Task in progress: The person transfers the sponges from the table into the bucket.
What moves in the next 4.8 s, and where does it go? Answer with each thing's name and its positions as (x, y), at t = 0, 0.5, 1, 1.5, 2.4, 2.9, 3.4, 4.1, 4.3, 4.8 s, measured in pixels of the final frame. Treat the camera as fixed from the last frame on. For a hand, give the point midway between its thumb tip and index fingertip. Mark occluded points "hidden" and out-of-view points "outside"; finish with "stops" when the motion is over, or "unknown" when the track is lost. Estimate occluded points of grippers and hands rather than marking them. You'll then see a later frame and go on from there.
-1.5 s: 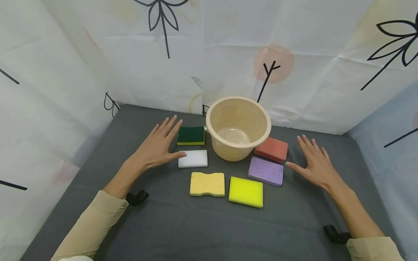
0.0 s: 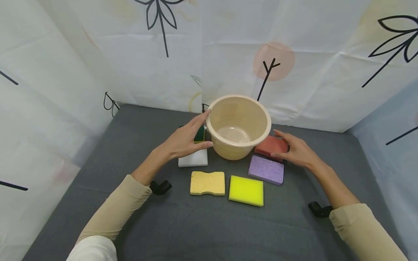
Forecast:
red sponge: (272, 147) (271, 147) (275, 145) (283, 141) (295, 127) (290, 115) (273, 108) (252, 104) (246, 106) (237, 112)
left hand: (210, 127) (214, 125) (215, 119) (215, 117) stops
right hand: (273, 143) (269, 145) (275, 143) (283, 138) (296, 123) (290, 111) (273, 104) (250, 101) (245, 103) (235, 109)

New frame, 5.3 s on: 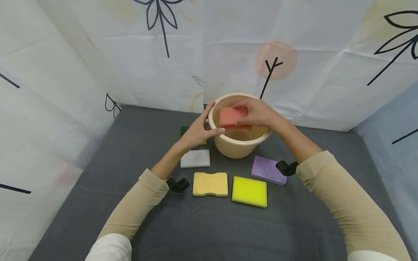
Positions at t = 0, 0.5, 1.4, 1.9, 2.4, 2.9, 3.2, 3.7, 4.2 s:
red sponge: (236, 118) (235, 123) (237, 131) stops
right hand: (234, 116) (234, 121) (233, 112) (242, 110) (259, 112) (276, 122) (284, 134) (287, 150) (283, 162)

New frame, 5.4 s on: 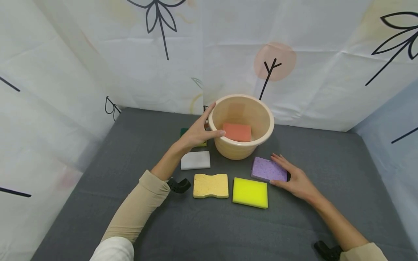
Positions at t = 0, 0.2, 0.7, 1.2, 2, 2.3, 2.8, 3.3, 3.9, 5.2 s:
purple sponge: (270, 171) (270, 171) (270, 171) (274, 168) (284, 163) (290, 158) (293, 150) (289, 140) (278, 129) (250, 119)
right hand: (270, 169) (268, 170) (268, 171) (272, 168) (280, 163) (287, 157) (290, 150) (285, 139) (274, 130) (249, 119)

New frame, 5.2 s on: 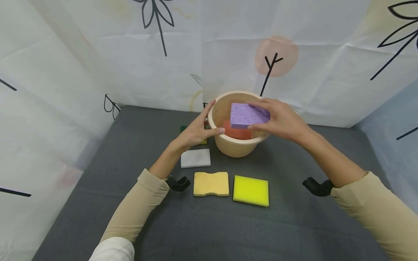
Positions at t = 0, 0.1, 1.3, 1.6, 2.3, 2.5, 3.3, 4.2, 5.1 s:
purple sponge: (250, 116) (248, 115) (236, 127) (235, 128) (238, 138) stops
right hand: (250, 116) (248, 116) (234, 127) (233, 129) (234, 127) (238, 126) (258, 139) (264, 161) (255, 180)

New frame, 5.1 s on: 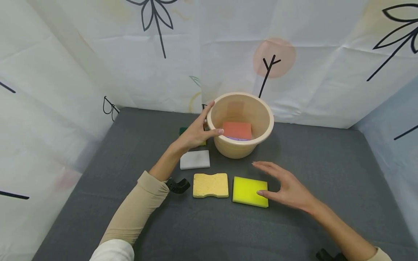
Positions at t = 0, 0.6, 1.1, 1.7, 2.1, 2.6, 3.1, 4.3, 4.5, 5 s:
bright yellow rectangular sponge: (250, 191) (250, 191) (250, 191) (252, 189) (254, 185) (257, 178) (260, 169) (262, 137) (261, 129) (256, 119)
right hand: (254, 181) (249, 189) (246, 192) (248, 190) (249, 186) (252, 179) (256, 170) (258, 136) (258, 129) (252, 118)

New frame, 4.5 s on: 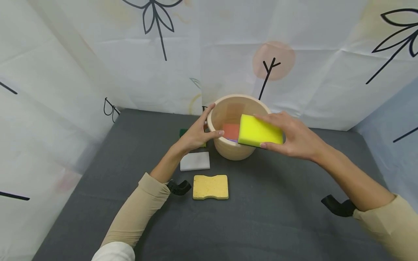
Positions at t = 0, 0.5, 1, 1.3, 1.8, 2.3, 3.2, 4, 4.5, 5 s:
bright yellow rectangular sponge: (261, 131) (256, 122) (247, 117) (243, 117) (241, 116) (238, 118) (243, 131) stops
left hand: (218, 117) (218, 118) (218, 117) (218, 117) (218, 117) (218, 117) (216, 117) (190, 126) (189, 133) (192, 136)
right hand: (258, 132) (252, 120) (244, 115) (240, 114) (239, 115) (235, 118) (241, 115) (265, 110) (266, 117) (266, 117)

